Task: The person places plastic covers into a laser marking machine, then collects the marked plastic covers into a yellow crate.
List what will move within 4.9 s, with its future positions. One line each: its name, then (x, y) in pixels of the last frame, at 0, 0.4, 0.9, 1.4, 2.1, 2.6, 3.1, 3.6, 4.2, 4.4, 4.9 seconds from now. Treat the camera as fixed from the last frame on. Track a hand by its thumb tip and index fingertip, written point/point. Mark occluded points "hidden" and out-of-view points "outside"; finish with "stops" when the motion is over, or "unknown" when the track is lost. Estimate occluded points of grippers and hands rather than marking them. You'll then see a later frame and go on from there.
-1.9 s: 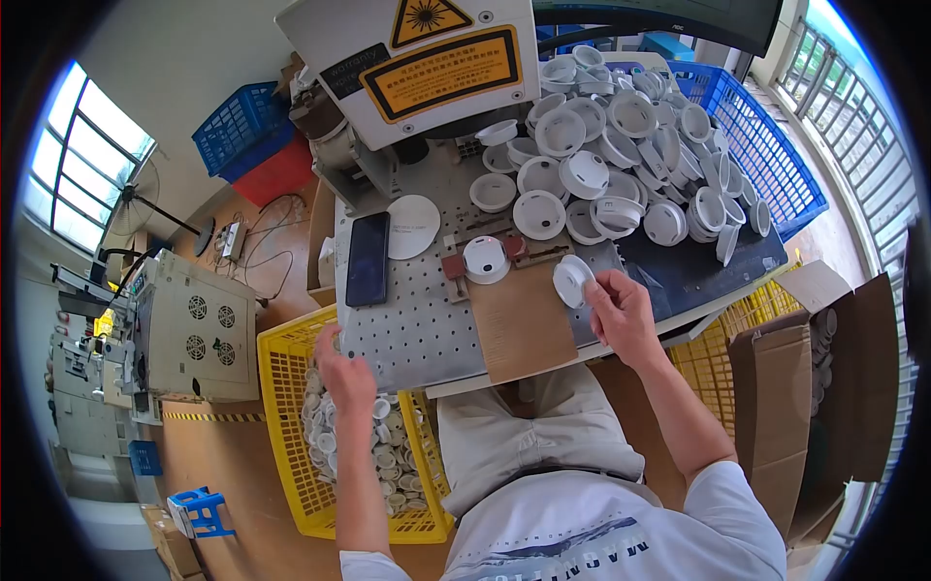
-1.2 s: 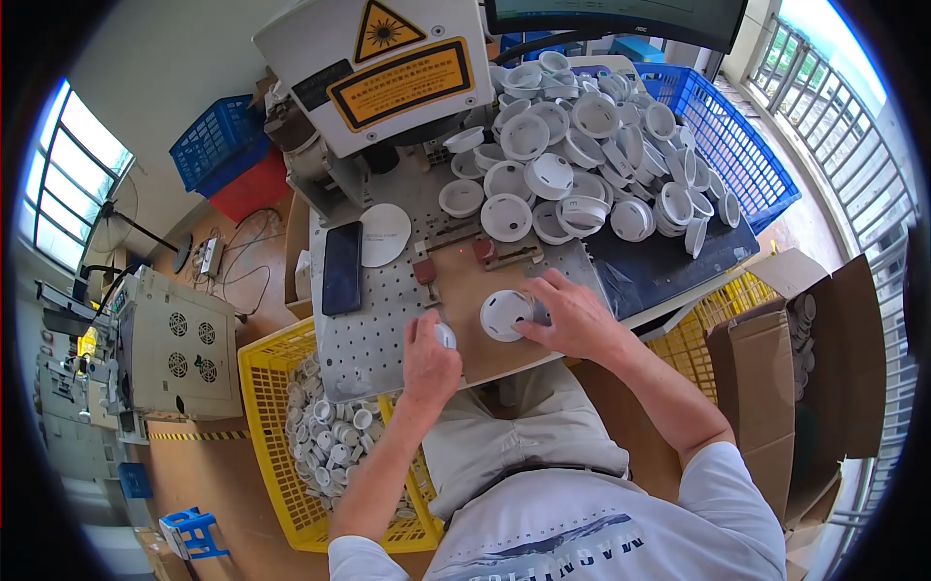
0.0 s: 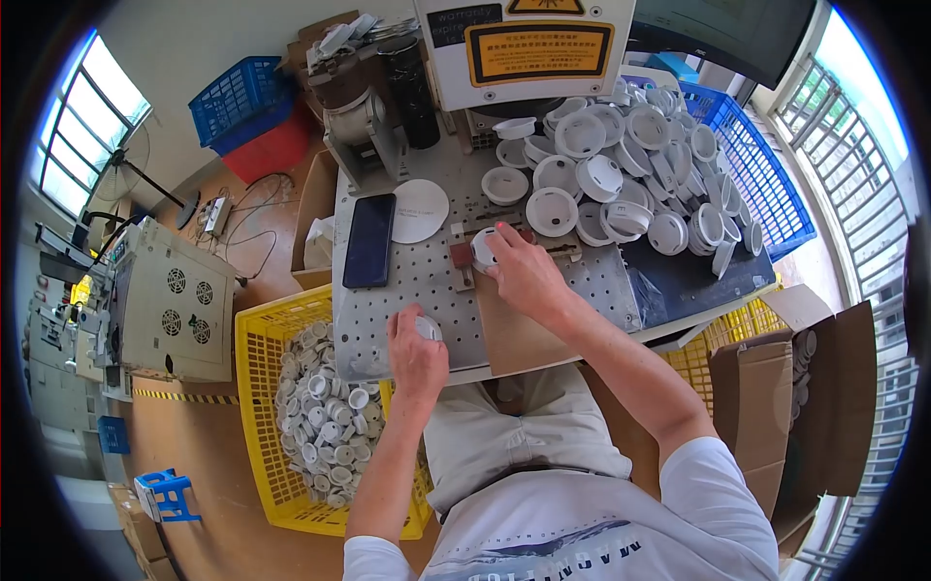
white plastic cover: (426, 330) (312, 397) hidden hidden hidden hidden hidden hidden hidden hidden hidden
white plastic cover: (489, 250) (497, 250) (497, 250) (505, 308) (420, 326) (418, 325) (418, 324) (417, 323) (300, 422) hidden hidden
white plastic cover: (551, 212) (552, 209) (559, 211) (551, 304) (525, 308) (494, 272) (487, 251) stops
left hand: (431, 344)/(429, 337) (311, 405)/(299, 382) (442, 286)/(440, 275) (499, 327)/(497, 320) (422, 342)/(419, 336) (423, 341)/(421, 335) (426, 341)/(422, 335) (430, 342)/(424, 339) (305, 424)/(298, 416) (307, 407)/(302, 404) (433, 317)/(428, 316)
right hand: (494, 270)/(496, 245) (557, 252)/(555, 235) (564, 250)/(561, 231) (580, 291)/(576, 284) (530, 338)/(524, 289) (496, 294)/(502, 264) (489, 271)/(489, 244) (507, 291)/(505, 272) (504, 315)/(501, 311) (510, 316)/(507, 313) (610, 287)/(608, 281)

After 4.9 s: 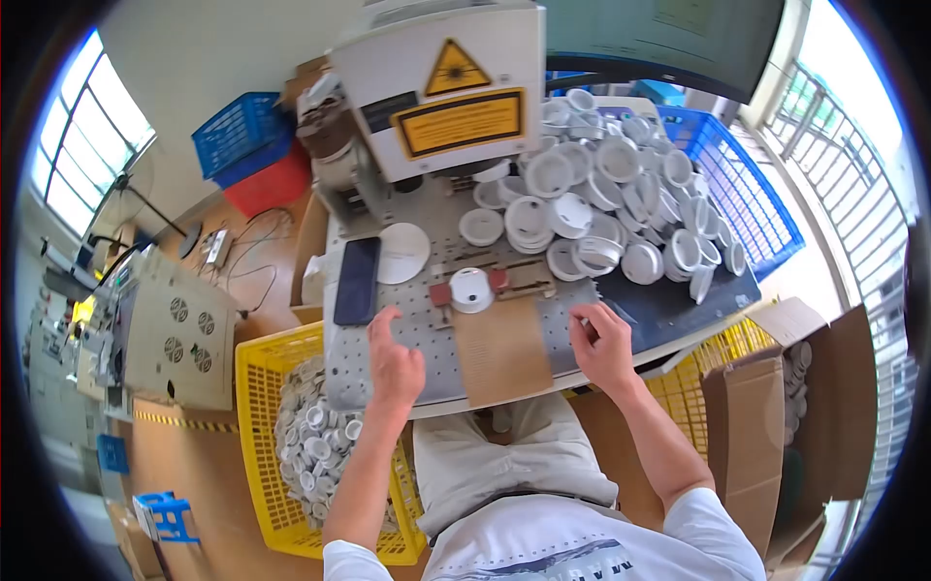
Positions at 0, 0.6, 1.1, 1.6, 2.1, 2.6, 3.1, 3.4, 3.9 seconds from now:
white plastic cover: (470, 289) (470, 289) (470, 289) (473, 279) (396, 358) (395, 358) (396, 358) (395, 359) (374, 386)
white plastic cover: (564, 260) (562, 263) (561, 310) (561, 319) (490, 337) (467, 305) (460, 290) stops
white plastic cover: (596, 256) (596, 256) (596, 256) (596, 256) (596, 256) (596, 256) (596, 256) (596, 256) (573, 309)
left hand: (412, 353)/(407, 352) (431, 367)/(422, 371) (429, 367)/(423, 363) (483, 300)/(478, 296) (406, 372)/(403, 368) (400, 371)/(396, 367) (401, 371)/(398, 366) (401, 369)/(398, 366) (367, 392)/(364, 370)
right hand: (576, 322)/(574, 315) (565, 277)/(563, 266) (585, 303)/(584, 296) (557, 340)/(569, 302) (501, 358)/(502, 326) (473, 325)/(466, 295) (474, 311)/(463, 284) (492, 319)/(491, 293) (580, 325)/(584, 320)

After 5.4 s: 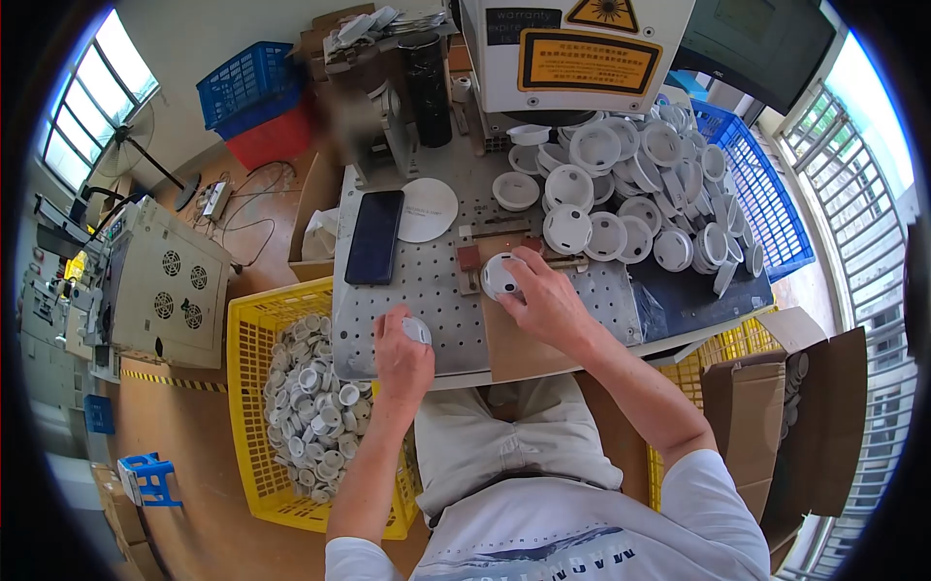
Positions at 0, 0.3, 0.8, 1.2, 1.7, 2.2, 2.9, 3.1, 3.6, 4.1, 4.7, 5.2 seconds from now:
white plastic cover: (415, 333) (415, 331) (415, 333) (291, 399) hidden hidden hidden hidden hidden hidden hidden hidden
white plastic cover: (503, 276) (496, 256) (502, 256) (502, 256) (510, 246) (414, 335) (410, 335) (410, 335) (410, 335) (410, 335) (291, 390) hidden
white plastic cover: (567, 229) (567, 229) (567, 229) (565, 230) (586, 291) (546, 312) (534, 315) (510, 292) (496, 252) (501, 256) (501, 256) (506, 248)
left hand: (416, 346)/(417, 333) (416, 346)/(416, 333) (414, 346)/(415, 334) (288, 396)/(282, 382) (508, 271)/(508, 267) (419, 349)/(419, 344) (416, 349)/(414, 347) (417, 349)/(415, 346) (413, 350)/(413, 342) (413, 351)/(413, 344) (293, 398)/(286, 382) (508, 270)/(504, 263)
right hand: (506, 298)/(511, 268) (500, 279)/(505, 253) (546, 260)/(560, 225) (559, 248)/(581, 208) (591, 314)/(605, 262) (547, 332)/(553, 282) (534, 336)/(531, 292) (509, 317)/(512, 281) (490, 273)/(500, 251) (536, 303)/(539, 290) (576, 295)/(577, 281) (615, 269)/(620, 254)

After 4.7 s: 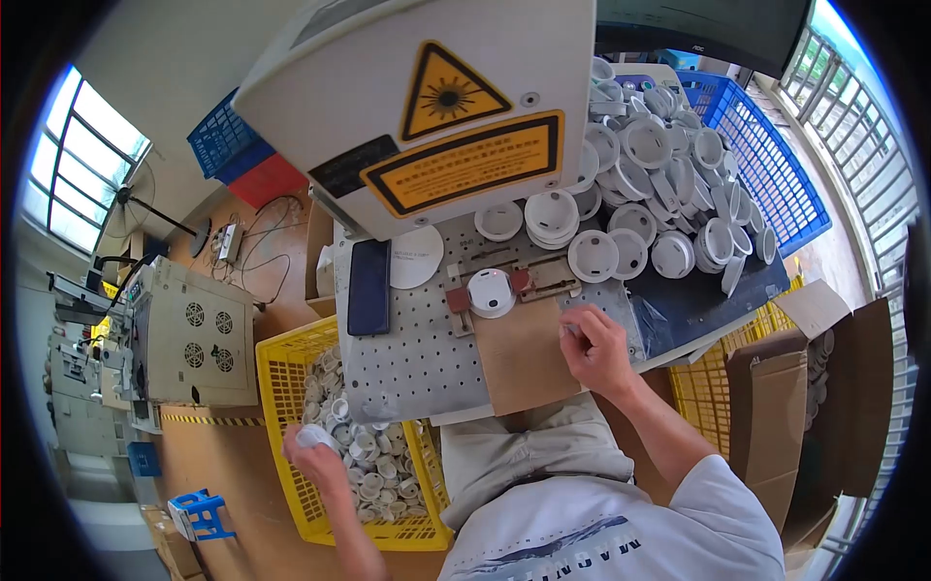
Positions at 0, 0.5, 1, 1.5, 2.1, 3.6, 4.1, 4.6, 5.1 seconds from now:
white plastic cover: (490, 292) (494, 284) (408, 376) (329, 433) (353, 456) hidden hidden hidden hidden
white plastic cover: (592, 256) (598, 259) (520, 341) (513, 337) (489, 306) (490, 293) (490, 293) (519, 332) (411, 378)
white plastic cover: (627, 254) (627, 254) (627, 254) (627, 254) (627, 254) (626, 262) (599, 309) (586, 337) (495, 328)
left hand: (318, 445)/(309, 431) (497, 307)/(493, 301) (414, 391)/(408, 364) (327, 442)/(318, 422) (348, 463)/(343, 449) (331, 462)/(320, 442) (410, 402)/(409, 369) (514, 352)/(511, 348) (418, 391)/(414, 388)
right hand: (564, 331)/(563, 317) (607, 293)/(610, 277) (535, 325)/(546, 343) (509, 359)/(524, 330) (493, 330)/(494, 306) (625, 286)/(629, 279) (623, 301)/(630, 283) (585, 362)/(586, 320) (503, 354)/(500, 322)

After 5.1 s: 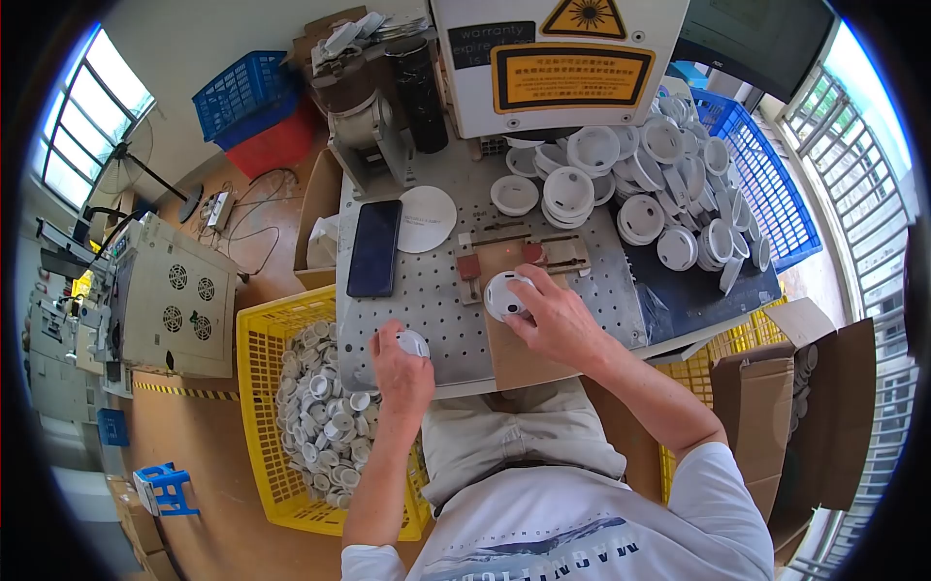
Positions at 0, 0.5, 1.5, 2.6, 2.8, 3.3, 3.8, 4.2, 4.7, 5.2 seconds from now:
white plastic cover: (412, 344) (412, 346) (410, 349) (411, 347) (412, 347) (330, 425) hidden hidden hidden hidden
white plastic cover: (508, 296) (499, 275) (504, 288) (490, 258) (494, 260) (507, 264) (507, 264) (510, 265) (410, 349) (406, 350)
white plastic cover: (569, 192) (569, 192) (569, 192) (569, 192) (569, 192) (571, 191) (609, 230) (604, 295) (535, 304) (499, 277)
left hand: (417, 359)/(414, 356) (419, 361)/(415, 356) (416, 362)/(413, 347) (410, 360)/(406, 336) (413, 360)/(408, 337) (300, 437)/(284, 417) (416, 369)/(413, 341) (520, 289)/(514, 285) (414, 364)/(413, 358) (412, 365)/(409, 359)
right hand: (514, 321)/(514, 289) (504, 300)/(504, 275) (514, 321)/(509, 297) (497, 281)/(493, 256) (501, 286)/(499, 260) (551, 212)/(565, 203) (620, 238)/(620, 243) (629, 276)/(640, 259) (545, 329)/(548, 296) (506, 300)/(510, 273)

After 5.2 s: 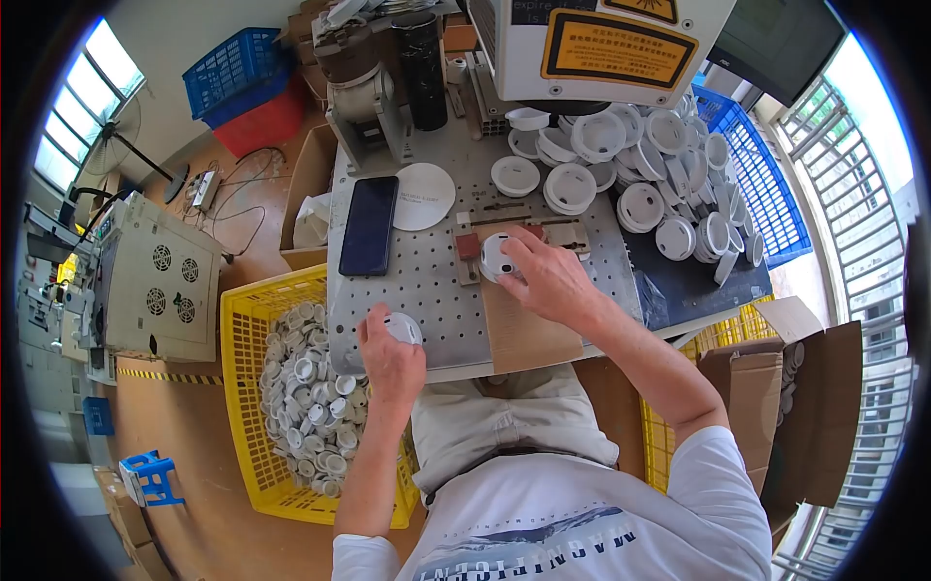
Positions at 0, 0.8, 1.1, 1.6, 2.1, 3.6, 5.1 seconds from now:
white plastic cover: (402, 331) (370, 376) (289, 429) hidden hidden hidden hidden
white plastic cover: (500, 257) (503, 245) (503, 245) (503, 245) (499, 308) (416, 318) hidden
white plastic cover: (570, 187) (570, 187) (572, 185) (609, 220) (603, 288) (497, 244) hidden
white plastic cover: hidden hidden hidden (565, 194) (565, 194) (565, 194) (609, 276)
left hand: (407, 347)/(403, 341) (366, 384)/(363, 368) (275, 427)/(263, 413) (459, 275)/(461, 265) (496, 325)/(491, 319) (422, 336)/(418, 329) (525, 265)/(518, 265)
right hand: (507, 281)/(512, 254) (560, 229)/(559, 210) (597, 213)/(589, 198) (631, 238)/(629, 235) (630, 290)/(642, 267) (501, 268)/(510, 238) (636, 278)/(647, 255)

